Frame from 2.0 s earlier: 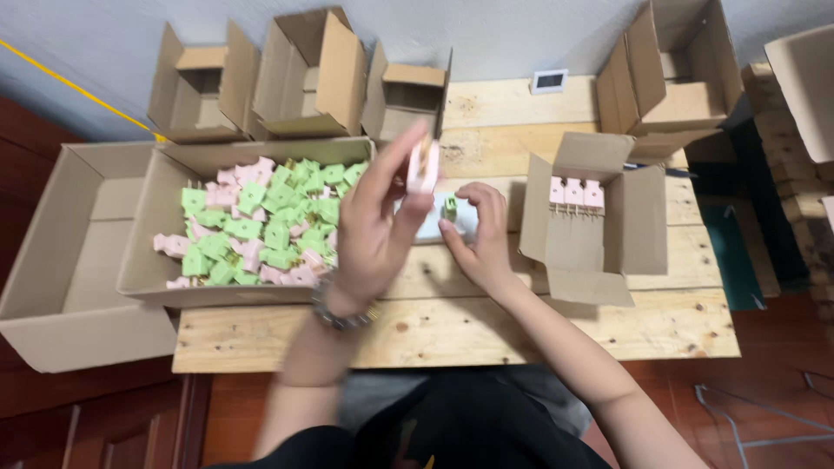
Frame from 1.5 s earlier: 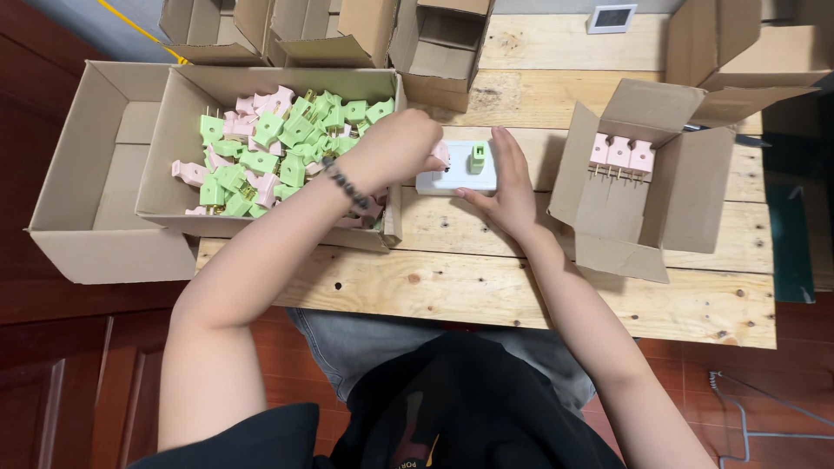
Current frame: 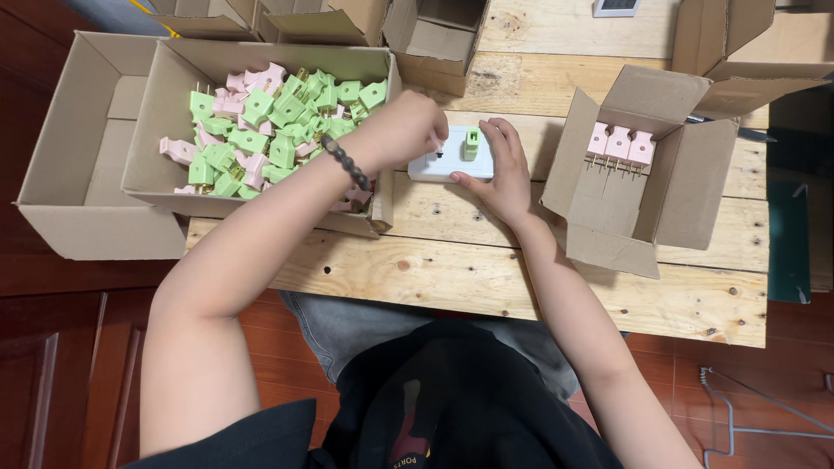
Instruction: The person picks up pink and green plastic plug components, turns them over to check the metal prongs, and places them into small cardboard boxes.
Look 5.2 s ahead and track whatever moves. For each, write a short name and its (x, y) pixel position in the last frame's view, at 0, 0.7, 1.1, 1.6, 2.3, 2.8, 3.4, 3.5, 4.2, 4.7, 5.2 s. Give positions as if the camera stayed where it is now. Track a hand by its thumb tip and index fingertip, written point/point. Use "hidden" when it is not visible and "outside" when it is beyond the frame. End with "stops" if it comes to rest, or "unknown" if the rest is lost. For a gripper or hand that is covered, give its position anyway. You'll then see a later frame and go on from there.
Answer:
pink plastic plug: (437, 141) hidden hidden (463, 196) (677, 146) (613, 137) (595, 139) stops
pink plastic plug: (367, 137) (367, 137) (367, 137) (367, 137) (367, 137) (367, 137) (367, 137) (367, 137) (371, 133) (350, 108) (488, 205)
left hand: (434, 143)/(442, 141) (440, 148)/(447, 120) (435, 159)/(438, 127) (467, 217)/(476, 184) (510, 274)/(527, 263) (510, 278)/(516, 273) (505, 287)/(502, 293) (499, 367)/(489, 365) (377, 139)/(358, 122) (343, 120)/(350, 85) (451, 238)/(459, 184)
right hand: (449, 175)/(480, 123) (452, 172)/(482, 120) (451, 172)/(480, 124) (487, 229)/(485, 207) (675, 159)/(671, 167) (618, 150)/(614, 147) (540, 195)/(543, 185) (467, 245)/(470, 249) (441, 278)/(444, 273) (468, 284)/(456, 271) (514, 224)/(540, 158)

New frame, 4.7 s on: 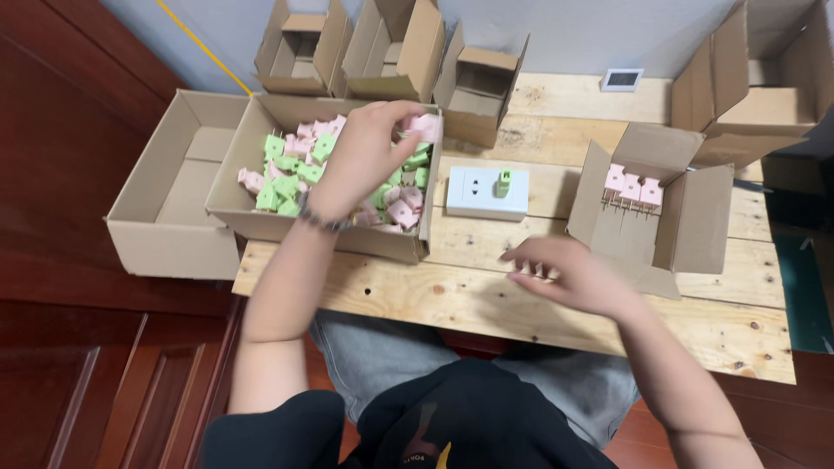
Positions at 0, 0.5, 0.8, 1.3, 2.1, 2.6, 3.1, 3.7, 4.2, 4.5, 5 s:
pink plastic plug: (422, 128) (546, 186) (550, 165) (548, 165) (557, 168) (562, 159) (564, 173) (558, 156) (558, 159) (557, 163) (560, 169)
left hand: (415, 137)/(424, 112) (521, 197)/(530, 153) (525, 161)/(535, 121) (529, 147)/(561, 111) (538, 154)/(546, 118) (540, 160)/(541, 114) (558, 175)/(564, 131) (544, 159)/(545, 98) (547, 164)/(545, 100) (548, 156)/(559, 114) (538, 171)/(542, 118)
right hand: (514, 275)/(502, 264) (563, 202)/(583, 150) (572, 173)/(588, 132) (544, 177)/(556, 148) (572, 186)/(580, 154) (577, 180)/(599, 137) (540, 169)/(547, 144) (577, 172)/(589, 144) (577, 180)/(593, 147) (558, 196)/(585, 166) (578, 190)/(602, 158)

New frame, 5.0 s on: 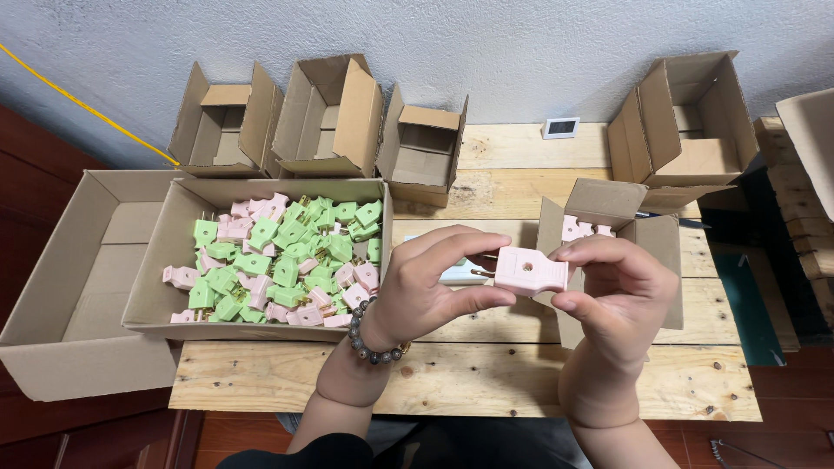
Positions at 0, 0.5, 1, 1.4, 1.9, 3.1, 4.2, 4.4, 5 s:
pink plastic plug: (529, 271) (518, 264) (532, 256) (511, 259) (521, 262) (521, 266) (525, 242) (506, 238) (535, 278)
left hand: (509, 296)/(505, 237) (518, 284)/(515, 252) (515, 276)/(509, 224) (498, 255)/(502, 239) (519, 288)/(511, 253) (514, 268)/(531, 227) (500, 257)/(491, 193) (513, 266)/(486, 178) (521, 297)/(529, 231)
right hand: (552, 297)/(570, 254) (534, 259)/(527, 223) (565, 272)/(573, 233) (538, 283)/(548, 261) (542, 255)/(528, 225) (525, 301)/(545, 276) (539, 271)/(561, 253) (502, 266)/(527, 257) (551, 299)/(571, 282)

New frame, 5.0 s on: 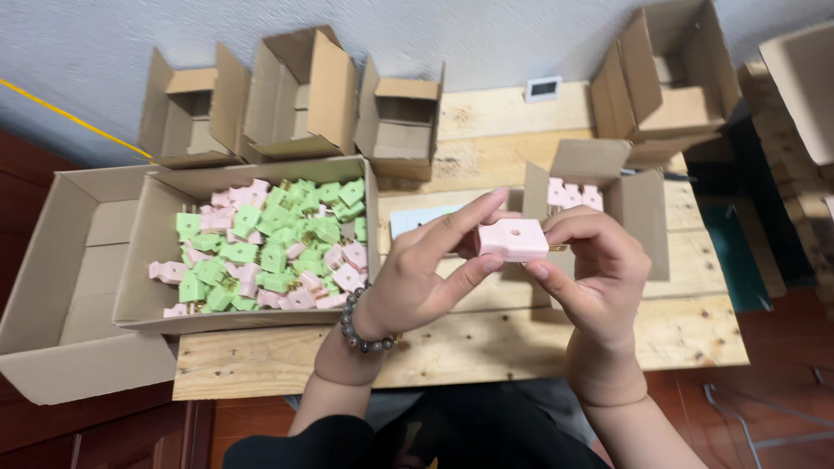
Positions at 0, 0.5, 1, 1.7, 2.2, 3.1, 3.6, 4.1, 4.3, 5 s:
pink plastic plug: (512, 240) (490, 273) (456, 243) (419, 212) (410, 218) (422, 212) (431, 207) (516, 287) (612, 185) (579, 186)
left hand: (498, 260)/(501, 191) (481, 285)/(480, 268) (417, 204)/(415, 210) (419, 220)/(424, 200) (405, 225)/(418, 215) (419, 227)/(424, 203) (439, 224)/(443, 191) (473, 328)/(462, 263) (437, 327)/(435, 299) (432, 327)/(437, 310)
right hand: (531, 260)/(550, 241) (504, 273)/(496, 266) (428, 242)/(452, 192) (429, 243)/(449, 197) (429, 246)/(448, 197) (431, 245)/(449, 194) (432, 249)/(461, 192) (515, 298)/(516, 274) (609, 193)/(615, 194) (583, 189)/(586, 186)

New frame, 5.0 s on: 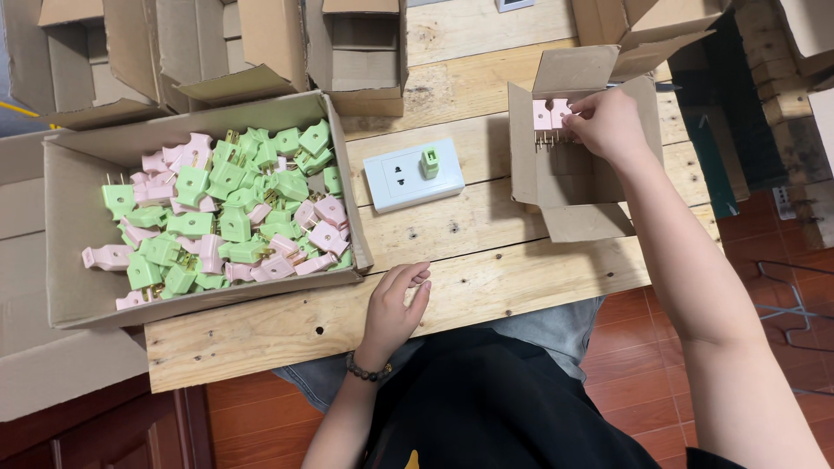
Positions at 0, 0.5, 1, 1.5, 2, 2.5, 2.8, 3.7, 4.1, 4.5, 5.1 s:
pink plastic plug: (327, 238) (327, 238) (327, 242) (366, 204) (499, 209) (491, 181) (497, 178) (484, 174) (497, 173) (498, 170) (495, 181)
left hand: (425, 284)/(429, 265) (423, 308)/(428, 301) (312, 261)/(327, 232) (369, 267)/(323, 205) (496, 274)/(473, 208) (472, 188)/(472, 145) (467, 192)/(469, 156) (456, 176)/(462, 143) (479, 216)/(468, 154) (484, 180)/(480, 139) (479, 208)/(480, 176)
right hand: (568, 117)/(569, 114) (435, 287)/(437, 284) (430, 300)/(433, 296) (463, 276)/(452, 247) (512, 224)/(517, 181) (506, 210)/(521, 175) (515, 186)/(527, 147) (502, 199)/(514, 157) (519, 181)/(527, 139) (481, 193)/(498, 132) (498, 199)/(523, 145)

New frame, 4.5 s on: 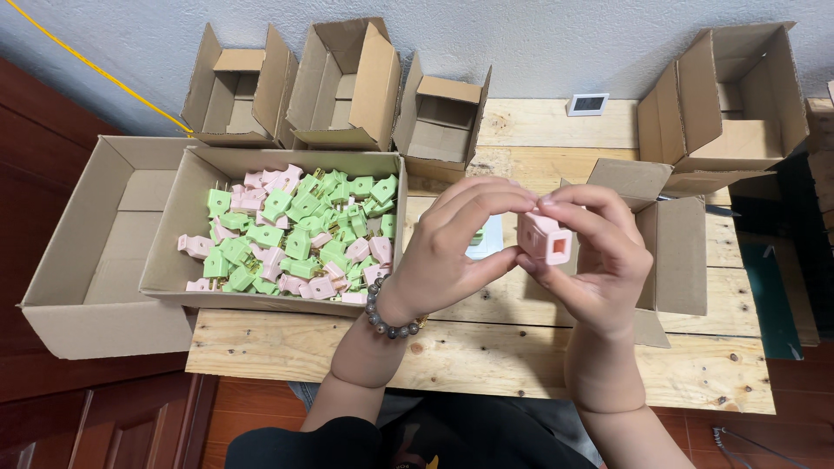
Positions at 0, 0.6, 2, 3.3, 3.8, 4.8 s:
pink plastic plug: (543, 238) (539, 247) (544, 252) (539, 244) (537, 239) (572, 264)
left hand: (529, 242)/(532, 207) (519, 263)/(525, 236) (520, 261)/(539, 224) (510, 245)/(520, 232) (519, 254)/(518, 220) (538, 274)/(561, 232)
right hand: (524, 253)/(548, 205) (538, 262)/(569, 221) (530, 276)/(576, 232) (551, 256)/(576, 251) (555, 255)/(581, 221) (579, 313)/(623, 250)

